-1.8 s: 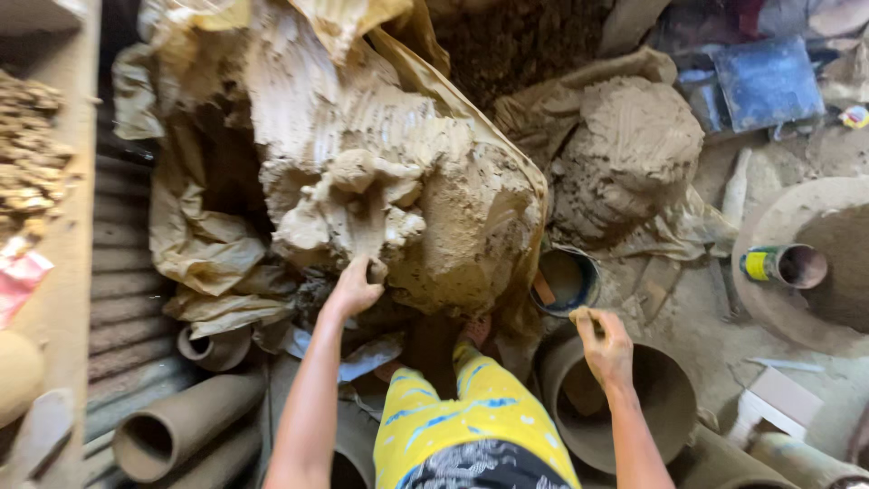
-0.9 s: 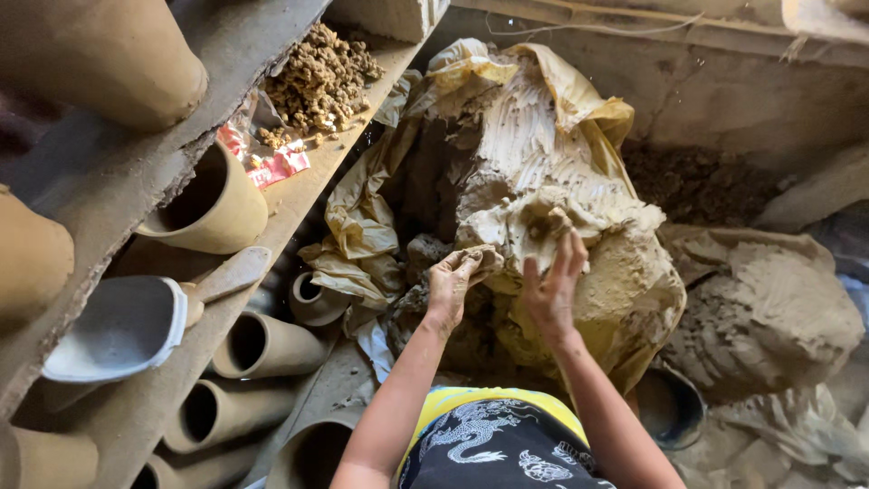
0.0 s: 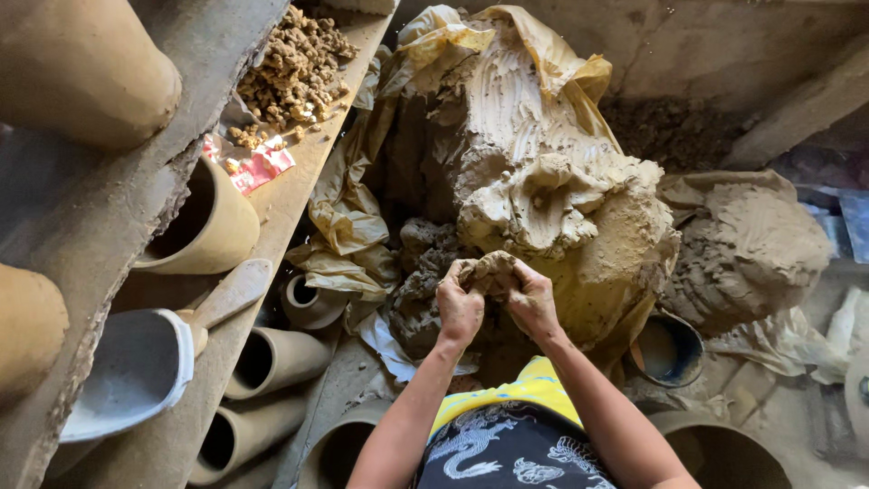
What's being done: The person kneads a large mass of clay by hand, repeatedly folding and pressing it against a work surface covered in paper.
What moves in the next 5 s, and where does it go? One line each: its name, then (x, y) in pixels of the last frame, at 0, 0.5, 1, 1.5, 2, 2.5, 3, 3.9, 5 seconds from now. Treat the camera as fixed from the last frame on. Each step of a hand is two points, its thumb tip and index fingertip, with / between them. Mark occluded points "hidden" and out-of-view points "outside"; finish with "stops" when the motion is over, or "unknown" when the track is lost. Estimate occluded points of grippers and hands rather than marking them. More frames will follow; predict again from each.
small handful of clay: (493, 273) (502, 283) (543, 276) (568, 261) (595, 268) (524, 277) (511, 266) (574, 274) (591, 276)
left hand: (485, 280)/(486, 265) (491, 277)/(493, 276) (542, 287)/(550, 272) (566, 265)/(561, 256) (603, 265)/(591, 263) (541, 275)/(520, 274) (512, 272)/(520, 257) (558, 287)/(567, 266) (591, 277)/(596, 268)
right hand: (497, 274)/(490, 263) (520, 274)/(492, 282) (562, 272)/(556, 274) (591, 288)/(587, 256) (604, 279)/(613, 265) (702, 187)/(718, 140) (538, 242)/(524, 204) (587, 273)/(583, 261) (597, 287)/(602, 256)

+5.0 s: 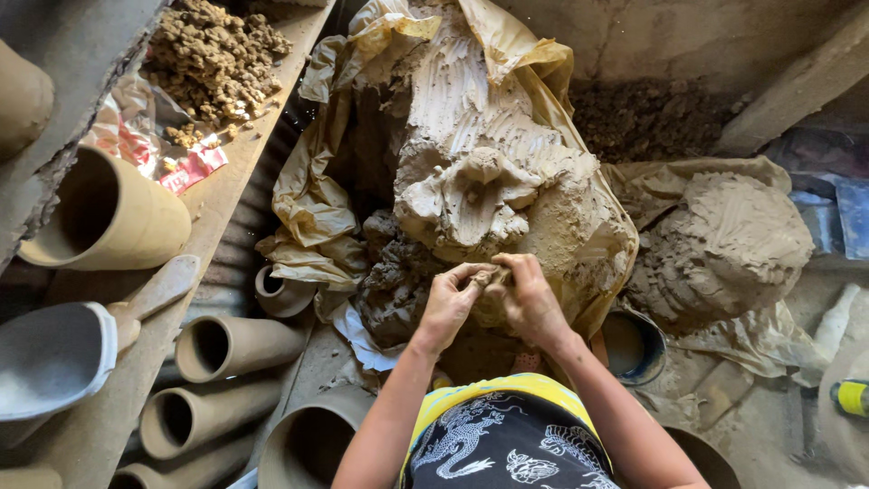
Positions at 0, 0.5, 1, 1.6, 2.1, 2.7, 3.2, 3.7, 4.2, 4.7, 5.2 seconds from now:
small handful of clay: (489, 277) (488, 271) (494, 270) (492, 281) (473, 279) (479, 279) (491, 280) (490, 288) (492, 288) (476, 302) (482, 297)
left hand: (489, 278)/(497, 268) (478, 274)/(486, 261) (505, 274)/(499, 261) (498, 274)/(494, 279) (479, 278)/(477, 270) (484, 291)/(482, 265) (497, 299)/(496, 275) (488, 288)/(496, 279) (467, 299)/(483, 275) (481, 291)/(484, 299) (477, 295)/(477, 286)
right hand: (494, 288)/(499, 256) (487, 303)/(502, 254) (510, 274)/(510, 254) (512, 281)/(505, 269) (488, 310)/(487, 272) (517, 297)/(499, 282) (511, 279)/(501, 259) (501, 299)/(497, 267) (505, 313)/(499, 270) (491, 318)/(501, 281) (504, 306)/(496, 283)

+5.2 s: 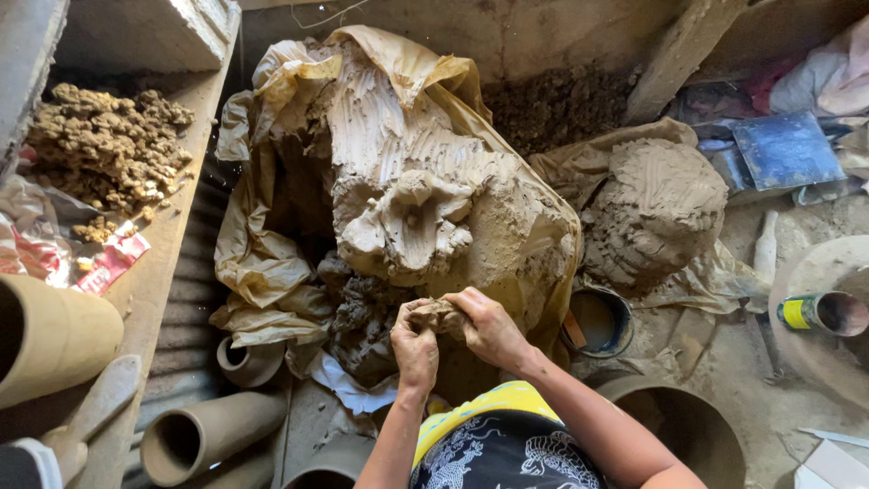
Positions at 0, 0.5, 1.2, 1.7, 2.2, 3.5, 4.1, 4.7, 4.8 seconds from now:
small handful of clay: (437, 315) (437, 314) (450, 310) (436, 314) (437, 302) (376, 319) (362, 329) (413, 305) (427, 294)
left hand: (434, 313)/(431, 304) (413, 313)/(438, 302) (452, 330)/(450, 304) (432, 309)/(438, 306) (436, 311)/(438, 301) (387, 313)/(375, 308) (370, 322)/(361, 314) (421, 311)/(423, 293) (424, 311)/(433, 292)
right hand: (458, 319)/(445, 299) (458, 306)/(453, 296) (461, 299)/(459, 297) (461, 320)/(452, 303) (464, 306)/(462, 294) (600, 331)/(612, 332) (324, 301)/(302, 235) (420, 305)/(406, 272) (443, 290)/(439, 257)

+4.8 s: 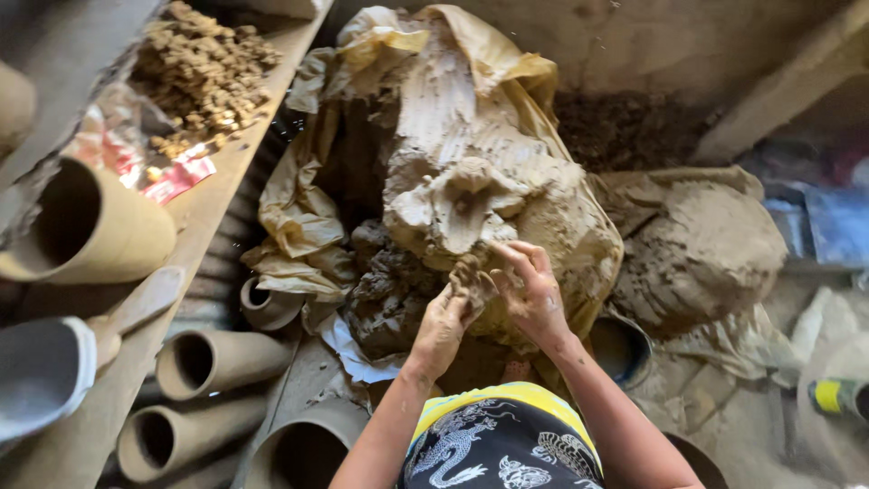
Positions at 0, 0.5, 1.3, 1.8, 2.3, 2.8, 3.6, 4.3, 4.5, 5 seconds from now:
large lump of wet clay: (454, 211) (454, 211) (454, 211) (454, 211) (454, 211) (454, 211) (465, 220) (473, 207) (467, 237) (451, 264)
small handful of clay: (470, 278) (474, 277) (459, 271) (450, 274) (422, 304) (424, 227) hidden hidden hidden hidden
left hand: (464, 294)/(476, 278) (453, 290)/(474, 290) (445, 284)/(464, 284) (417, 280)/(449, 272) (427, 301)/(428, 294) (446, 230)/(410, 211) (417, 248)/(407, 231) (486, 184)/(472, 178) (487, 220)/(472, 203) (441, 257)/(449, 231)
right hand: (493, 277)/(498, 244) (478, 300)/(481, 281) (466, 300)/(466, 283) (478, 336)/(475, 310) (616, 313)/(624, 312) (489, 180)/(476, 160) (480, 197)/(498, 181) (496, 187)/(509, 187) (498, 231)/(510, 217) (461, 276)/(493, 233)

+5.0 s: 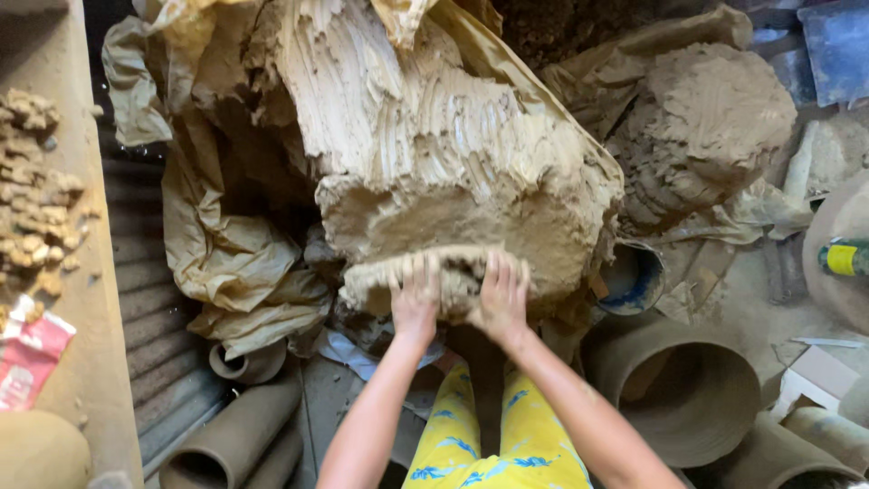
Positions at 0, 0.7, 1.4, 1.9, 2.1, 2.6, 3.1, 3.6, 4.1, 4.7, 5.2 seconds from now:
large lump of wet clay: (441, 281) (452, 255) (434, 242) (446, 246) (452, 272) (439, 213) (456, 276) (446, 274) (448, 222) (468, 282) (455, 256)
left hand: (430, 290)/(430, 256) (417, 240)/(419, 233) (382, 319)/(334, 263) (473, 282)/(408, 203) (465, 308)/(416, 247) (401, 213)/(399, 201) (445, 298)/(433, 235) (413, 267)/(417, 245) (416, 237)/(407, 209) (449, 306)/(450, 254) (416, 236)/(419, 232)
right hand: (463, 310)/(493, 251) (497, 234)/(496, 228) (418, 237)/(388, 231) (448, 229)/(483, 202) (470, 329)/(484, 245) (443, 184)/(451, 165) (507, 319)/(494, 290) (465, 267)/(465, 229) (466, 199)/(475, 184) (471, 334)/(504, 251) (474, 227)/(482, 221)

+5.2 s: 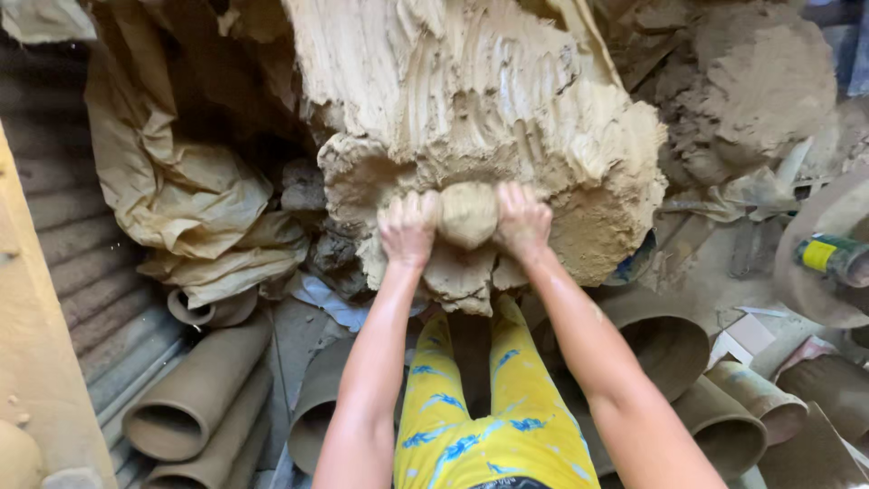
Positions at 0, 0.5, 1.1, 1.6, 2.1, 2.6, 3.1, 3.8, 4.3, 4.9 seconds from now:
large lump of wet clay: (464, 224) (463, 351) (480, 235) (473, 217) (461, 217) (475, 218) (473, 211) (489, 252) (476, 250) (486, 232)
left hand: (423, 201)/(426, 197) (447, 344)/(450, 340) (468, 303)/(444, 235) (433, 234)/(426, 234) (409, 374)/(414, 367) (491, 263)/(420, 161) (440, 218)/(436, 193) (495, 296)/(462, 226) (440, 250)/(452, 221) (434, 224)/(435, 221)
right hand: (492, 193)/(503, 187) (526, 354)/(526, 347) (545, 273)/(526, 218) (516, 241)/(511, 193) (509, 236)/(507, 196) (488, 199)/(506, 156) (503, 204)/(507, 175) (492, 302)/(525, 260) (483, 266)/(514, 225) (529, 224)/(546, 227)

